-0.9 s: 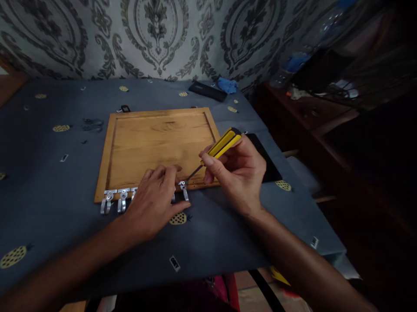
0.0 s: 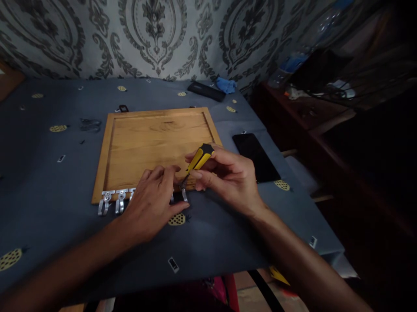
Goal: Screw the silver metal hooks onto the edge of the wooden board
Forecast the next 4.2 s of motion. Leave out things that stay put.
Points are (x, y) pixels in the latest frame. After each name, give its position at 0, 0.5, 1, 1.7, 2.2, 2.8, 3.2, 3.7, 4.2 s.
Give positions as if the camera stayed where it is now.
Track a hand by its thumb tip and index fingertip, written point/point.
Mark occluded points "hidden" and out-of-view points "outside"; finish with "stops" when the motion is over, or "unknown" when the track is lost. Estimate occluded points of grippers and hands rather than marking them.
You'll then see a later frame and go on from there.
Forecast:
yellow and black screwdriver: (198, 161) (198, 160) (198, 160) (208, 156) (200, 161) (193, 160) (211, 148) (199, 158) (198, 160)
right hand: (187, 176)/(190, 165) (185, 175)/(189, 166) (183, 176)/(190, 163) (189, 167)/(201, 163) (188, 175)/(188, 166) (181, 175)/(187, 165) (198, 153)/(206, 154) (186, 168)/(194, 166) (186, 170)/(192, 169)

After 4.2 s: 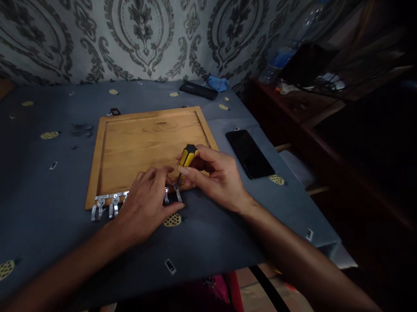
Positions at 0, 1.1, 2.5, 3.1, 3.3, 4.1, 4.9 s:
yellow and black screwdriver: (186, 159) (190, 157) (198, 156) (193, 164) (187, 162) (190, 165) (198, 157)
left hand: (176, 201)/(174, 176) (176, 202)/(170, 163) (177, 201)/(174, 172) (176, 201)/(174, 176) (177, 200)/(175, 177) (177, 200)/(175, 175) (177, 201)/(175, 173)
right hand: (174, 170)/(182, 168) (178, 167)/(185, 170) (184, 163)/(190, 168) (174, 176)/(190, 171) (174, 177)/(178, 155) (172, 182)/(187, 167) (184, 167)/(193, 164)

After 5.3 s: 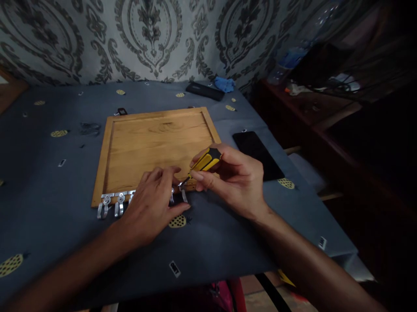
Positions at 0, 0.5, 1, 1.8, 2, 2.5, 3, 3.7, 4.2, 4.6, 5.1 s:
right hand: (185, 175)/(197, 168) (185, 181)/(192, 177) (181, 184)/(199, 175) (183, 182)/(193, 174) (180, 182)/(194, 172) (183, 176)/(192, 182) (191, 170)/(189, 165) (190, 172)/(189, 169) (183, 180)/(193, 175) (185, 178)/(190, 169) (182, 177)/(197, 172)

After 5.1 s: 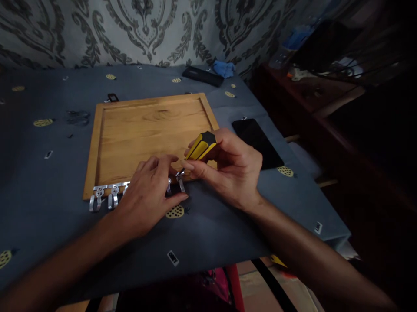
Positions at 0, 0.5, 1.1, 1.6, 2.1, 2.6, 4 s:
yellow and black screwdriver: (199, 150) (209, 147) (205, 143) (201, 153) stops
right hand: (180, 164)/(196, 159) (188, 156)/(204, 155) (186, 151)/(205, 154) (177, 164)/(198, 160) (181, 172)/(189, 160) (186, 165)/(193, 152) (183, 169)/(188, 160)

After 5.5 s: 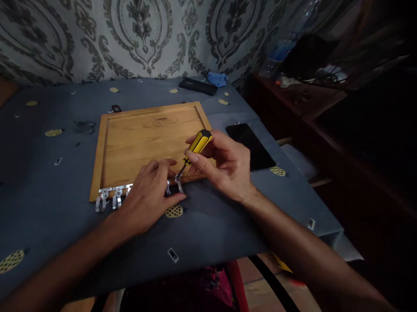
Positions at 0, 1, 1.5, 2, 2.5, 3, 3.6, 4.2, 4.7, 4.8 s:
yellow and black screwdriver: (196, 147) (189, 153) (192, 153) (189, 154) (192, 154) (192, 155) (224, 128) (198, 149) (191, 158) (189, 159)
right hand: (184, 157)/(188, 151) (176, 170)/(180, 159) (175, 165)/(190, 160) (179, 167)/(178, 161) (178, 167)/(181, 158) (176, 168)/(183, 159) (204, 131)/(220, 141) (182, 156)/(198, 156) (177, 169)/(181, 162) (177, 169)/(178, 162)

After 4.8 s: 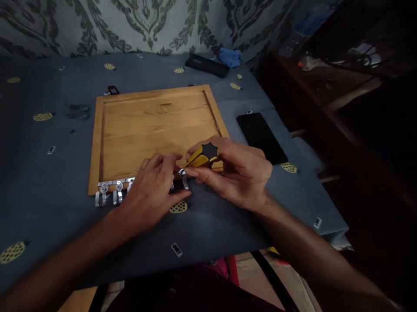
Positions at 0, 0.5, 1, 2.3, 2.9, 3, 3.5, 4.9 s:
yellow and black screwdriver: (201, 157) (202, 152) (204, 151) (202, 144) (200, 151) (200, 150) (202, 132) (182, 129)
right hand: (186, 167)/(189, 160) (184, 162)/(196, 159) (187, 166)/(190, 153) (193, 152)/(196, 154) (191, 160)/(195, 162) (191, 161)/(197, 164) (203, 121)/(199, 137) (190, 180)/(180, 175)

